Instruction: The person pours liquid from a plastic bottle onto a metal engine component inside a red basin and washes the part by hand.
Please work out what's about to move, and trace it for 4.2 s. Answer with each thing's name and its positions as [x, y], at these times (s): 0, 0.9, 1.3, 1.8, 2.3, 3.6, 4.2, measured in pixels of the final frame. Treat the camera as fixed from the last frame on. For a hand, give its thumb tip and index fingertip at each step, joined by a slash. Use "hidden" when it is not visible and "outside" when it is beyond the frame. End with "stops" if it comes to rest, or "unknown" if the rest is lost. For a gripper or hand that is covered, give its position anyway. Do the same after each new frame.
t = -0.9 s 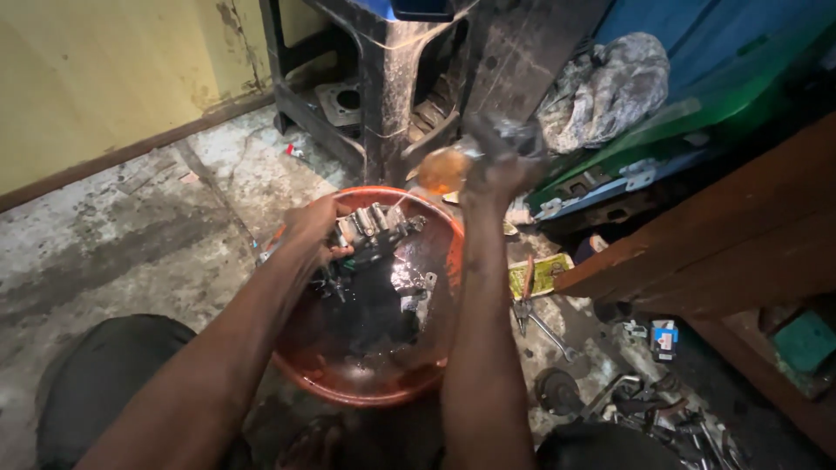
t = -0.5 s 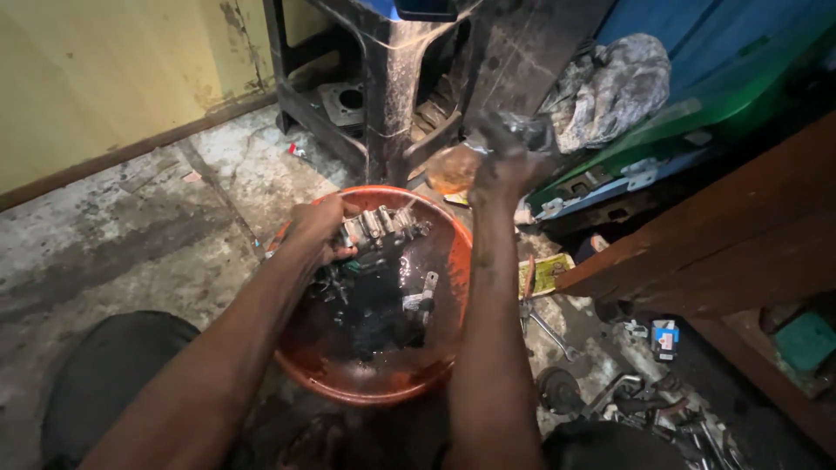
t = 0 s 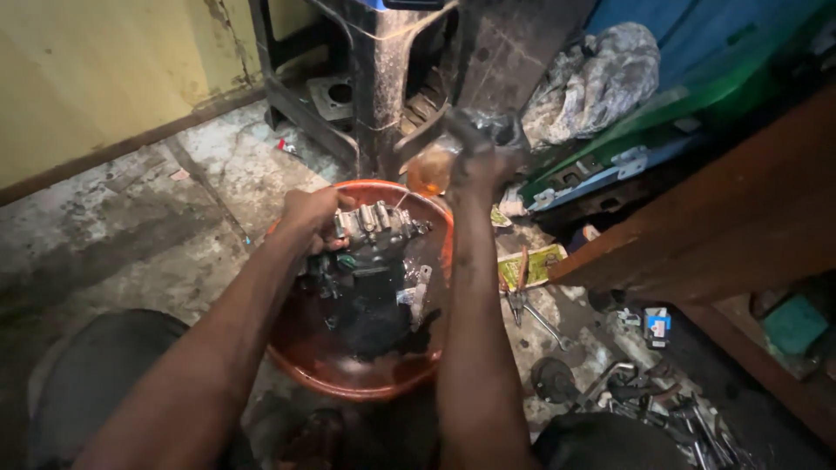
clear plastic bottle with amber liquid: [465, 153] [511, 164] [518, 167] [502, 153] [492, 151] [501, 153] [545, 163]
metal engine component: [370, 240] [341, 246] [337, 241] [340, 242] [337, 243] [345, 240] [348, 235]
left hand: [351, 201]/[347, 207] [308, 202]/[316, 201] [297, 200]/[301, 201] [304, 205]/[308, 207] [302, 205]/[311, 206] [311, 196]/[319, 199] [296, 191]/[301, 194]
right hand: [454, 123]/[498, 111] [516, 132]/[567, 132] [528, 132]/[575, 134] [503, 125]/[545, 124] [495, 117]/[533, 114] [496, 115]/[540, 105] [564, 130]/[597, 129]

